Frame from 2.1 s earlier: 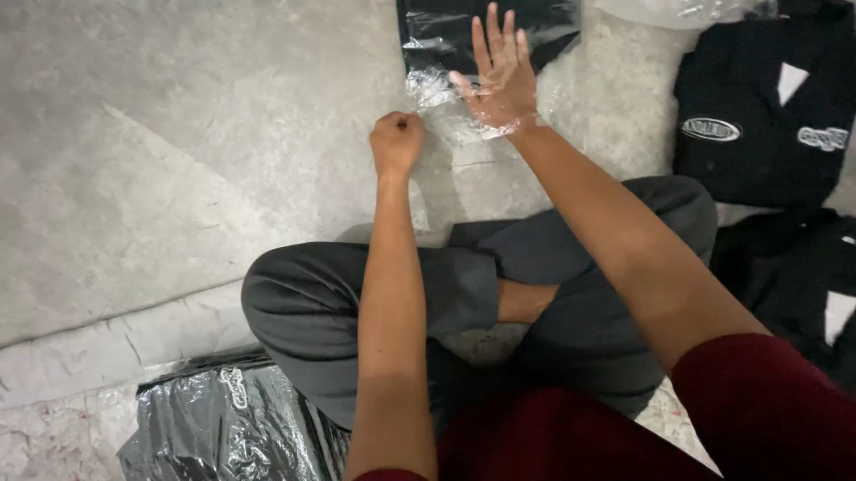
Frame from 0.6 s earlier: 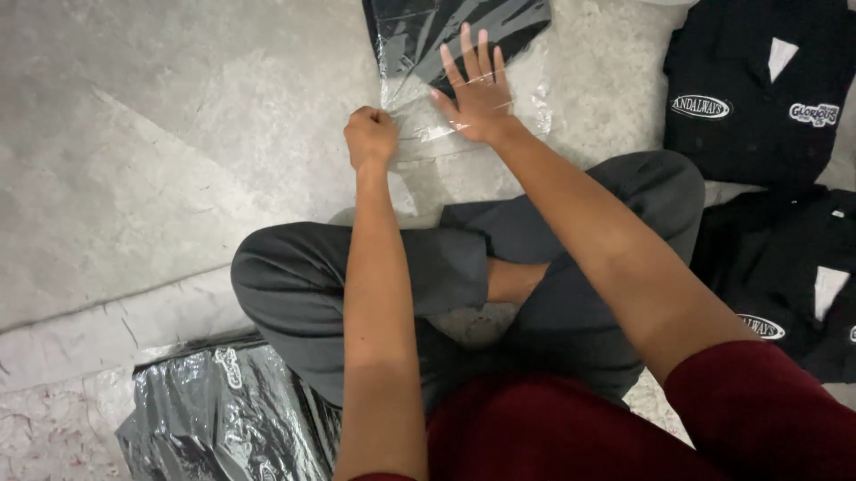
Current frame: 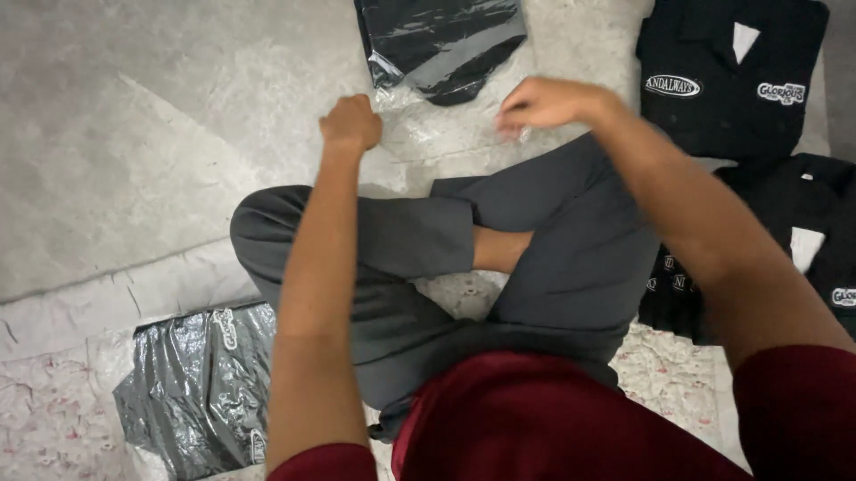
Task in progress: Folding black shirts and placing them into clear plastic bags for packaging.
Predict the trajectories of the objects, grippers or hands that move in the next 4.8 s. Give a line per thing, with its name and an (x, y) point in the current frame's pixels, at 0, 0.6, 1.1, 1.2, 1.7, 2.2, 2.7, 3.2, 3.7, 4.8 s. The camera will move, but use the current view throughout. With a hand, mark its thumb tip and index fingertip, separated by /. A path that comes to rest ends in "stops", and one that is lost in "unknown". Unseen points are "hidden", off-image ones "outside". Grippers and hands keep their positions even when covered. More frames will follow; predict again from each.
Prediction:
black shirt in clear plastic bag: (441, 45) (446, 56) (448, 58) (447, 58) (447, 58) (447, 58) (448, 60) (446, 61) (443, 63) (442, 71)
left hand: (371, 113)/(363, 108) (372, 130)/(397, 109) (384, 149)/(399, 118) (390, 151)/(399, 125) (387, 132)/(384, 133) (381, 109)/(377, 126) (382, 103)/(381, 106) (379, 97)/(379, 103) (374, 94)/(374, 104) (370, 103)/(371, 112)
right hand: (497, 123)/(498, 135) (542, 86)/(519, 73) (549, 108)/(519, 94) (561, 104)/(518, 95) (556, 109)/(522, 95) (535, 84)/(527, 90) (535, 77)/(531, 76) (531, 73)/(527, 72) (532, 66)/(529, 77) (525, 77)/(525, 88)

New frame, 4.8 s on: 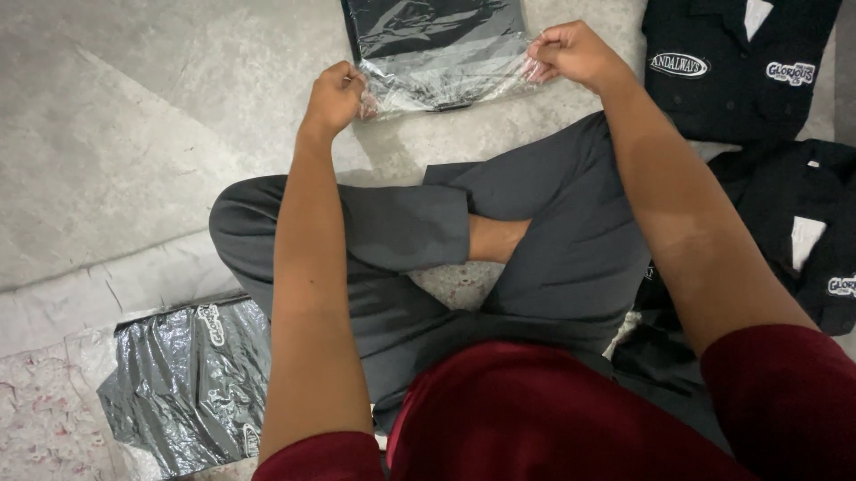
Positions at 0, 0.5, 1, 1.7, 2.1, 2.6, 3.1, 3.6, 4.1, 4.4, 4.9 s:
left hand: (358, 78)/(359, 89) (358, 68)/(356, 80) (357, 70)/(357, 81) (366, 69)/(361, 85) (364, 63)/(360, 79) (362, 61)/(360, 73) (365, 60)/(362, 74) (365, 61)/(360, 69) (364, 64)/(354, 63) (357, 71)/(365, 67) (355, 77)/(370, 72)
right hand: (526, 51)/(525, 63) (528, 45)/(527, 52) (527, 40)/(527, 51) (529, 39)/(529, 51) (526, 40)/(525, 52) (528, 38)/(529, 48) (530, 31)/(532, 43) (530, 31)/(533, 37) (528, 31)/(541, 19) (524, 30)/(528, 33) (534, 25)/(521, 30)

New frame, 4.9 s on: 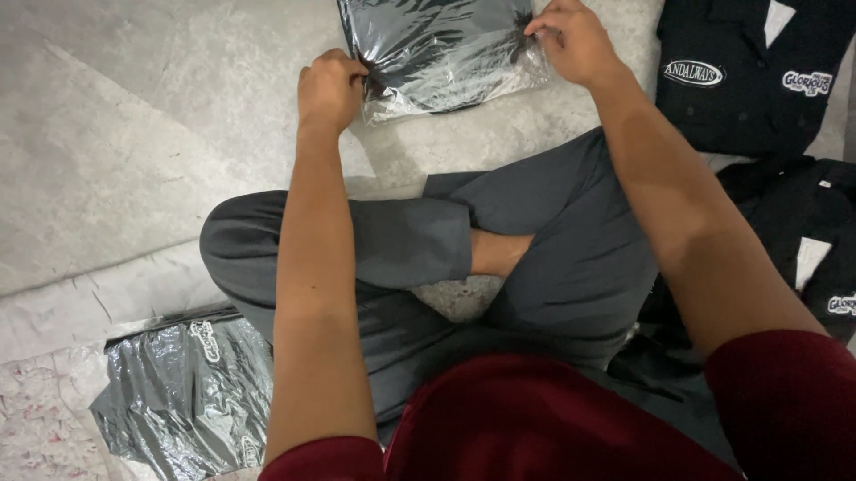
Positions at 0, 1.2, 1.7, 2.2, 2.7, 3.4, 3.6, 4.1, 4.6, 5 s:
black shirt in clear plastic bag: (440, 44) (440, 33) (455, 18) (467, 39) (448, 84) (446, 88) (448, 86) stops
left hand: (349, 78)/(365, 73) (357, 74)/(366, 69) (342, 36)/(354, 45) (321, 32)/(324, 72) (346, 34)/(353, 50) (352, 45)/(343, 40) (356, 48)/(330, 33) (400, 40)/outside (396, 25)/outside (359, 10)/outside
right hand: (541, 27)/(527, 31) (540, 29)/(531, 27) outside/(569, 10) outside/(590, 10) (543, 13)/(533, 4) (524, 28)/outside (531, 16)/outside (490, 11)/outside outside (474, 23)/outside

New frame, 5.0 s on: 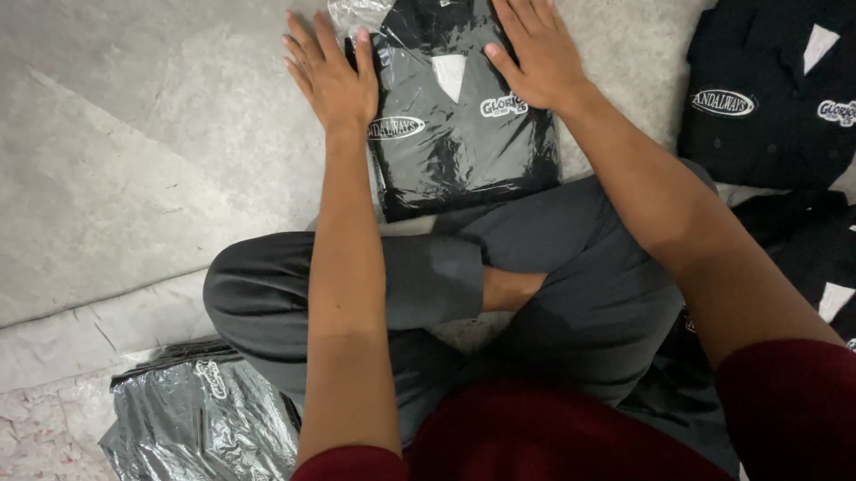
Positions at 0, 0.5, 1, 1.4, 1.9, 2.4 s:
left hand: (363, 37)/(322, 11) (423, 49)/outside (422, 50)/(381, 3) (422, 50)/(381, 3) (388, 23)/outside (420, 30)/outside
right hand: (487, 52)/outside (479, 50)/outside (469, 55)/outside (467, 54)/outside unknown

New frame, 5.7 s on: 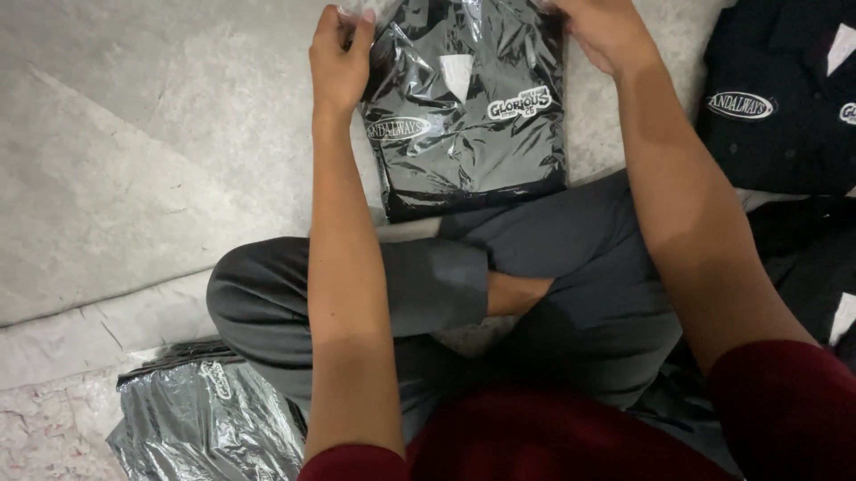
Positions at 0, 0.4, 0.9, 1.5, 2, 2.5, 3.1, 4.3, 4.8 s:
black shirt in clear plastic bag: (464, 107) (465, 121) (464, 130) (460, 131) (463, 121) (463, 122) (464, 119) hidden (176, 447)
left hand: (366, 12)/(356, 33) (363, 54)/(358, 86) (387, 106)/(387, 107) (391, 98)/(365, 105) (391, 86)/(372, 106) (391, 80)/(370, 98) (393, 78)/(372, 98) unknown

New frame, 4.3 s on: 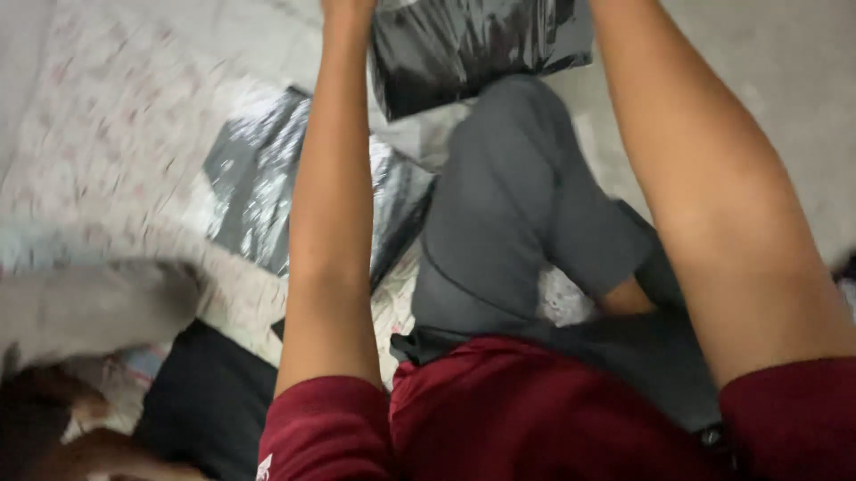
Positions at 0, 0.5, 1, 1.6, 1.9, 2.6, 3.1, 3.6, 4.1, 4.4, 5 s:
black shirt in clear plastic bag: hidden (310, 171) (305, 174) (299, 178) (297, 179) stops

